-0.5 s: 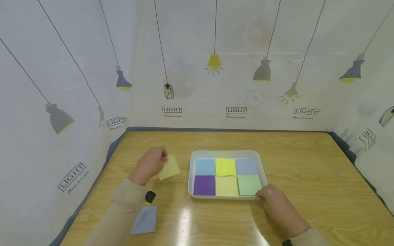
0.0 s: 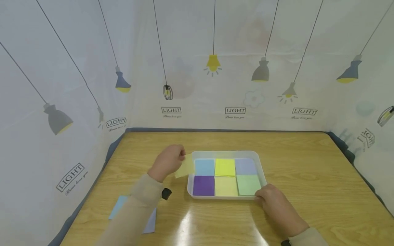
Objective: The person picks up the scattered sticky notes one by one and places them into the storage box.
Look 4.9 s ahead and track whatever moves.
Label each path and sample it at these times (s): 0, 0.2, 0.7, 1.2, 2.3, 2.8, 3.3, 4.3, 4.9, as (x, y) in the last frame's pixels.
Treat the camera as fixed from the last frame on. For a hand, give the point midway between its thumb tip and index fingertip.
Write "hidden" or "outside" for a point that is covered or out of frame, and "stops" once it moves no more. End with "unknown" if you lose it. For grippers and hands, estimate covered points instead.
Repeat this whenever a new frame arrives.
pale yellow sticky note: (185, 166) (193, 167) (215, 173) (224, 180) (226, 186) stops
left hand: (186, 156) (194, 156) (216, 162) (224, 168) (226, 175) (225, 176) (224, 173) (202, 177) (180, 187)

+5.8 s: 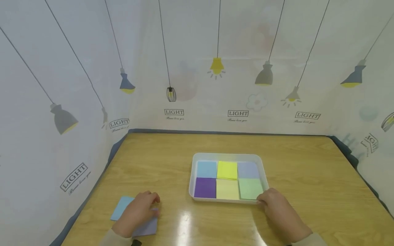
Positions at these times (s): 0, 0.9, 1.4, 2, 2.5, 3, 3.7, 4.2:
lavender sticky note: (148, 224) (147, 221) (151, 215) (160, 199) (166, 194) (181, 187) (204, 180) (213, 176)
left hand: (162, 204) (157, 208) (157, 197) (163, 185) (171, 180) (184, 172) (205, 168) (215, 164)

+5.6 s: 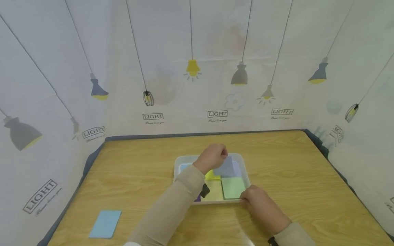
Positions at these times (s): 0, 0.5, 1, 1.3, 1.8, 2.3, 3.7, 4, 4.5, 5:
lavender sticky note: (224, 167) (230, 168) (233, 168) (233, 168) (231, 169) stops
left hand: (225, 155) (232, 156) (235, 156) (235, 154) (234, 154) (227, 156) (188, 177) (176, 184) (154, 191) (128, 205)

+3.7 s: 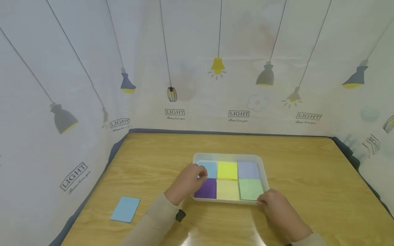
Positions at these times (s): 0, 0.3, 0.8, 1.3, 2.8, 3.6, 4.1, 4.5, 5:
light blue sticky note: (125, 209) (125, 209) (125, 209) (125, 209) (137, 195) (155, 185) (170, 174) (184, 171) (205, 170)
left hand: (206, 175) (194, 180) (173, 184) (148, 195) (143, 185) (161, 174) (174, 165) (186, 162) (206, 161)

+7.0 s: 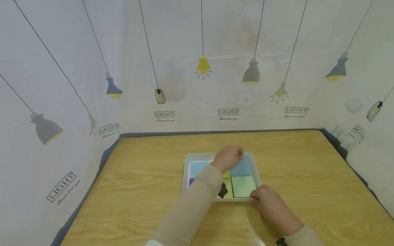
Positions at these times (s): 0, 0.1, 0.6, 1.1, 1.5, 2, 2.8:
light blue sticky note: (241, 167) (237, 165) (219, 161) (205, 164) (199, 166) stops
left hand: (240, 155) (237, 154) (219, 150) (207, 153) (204, 155) stops

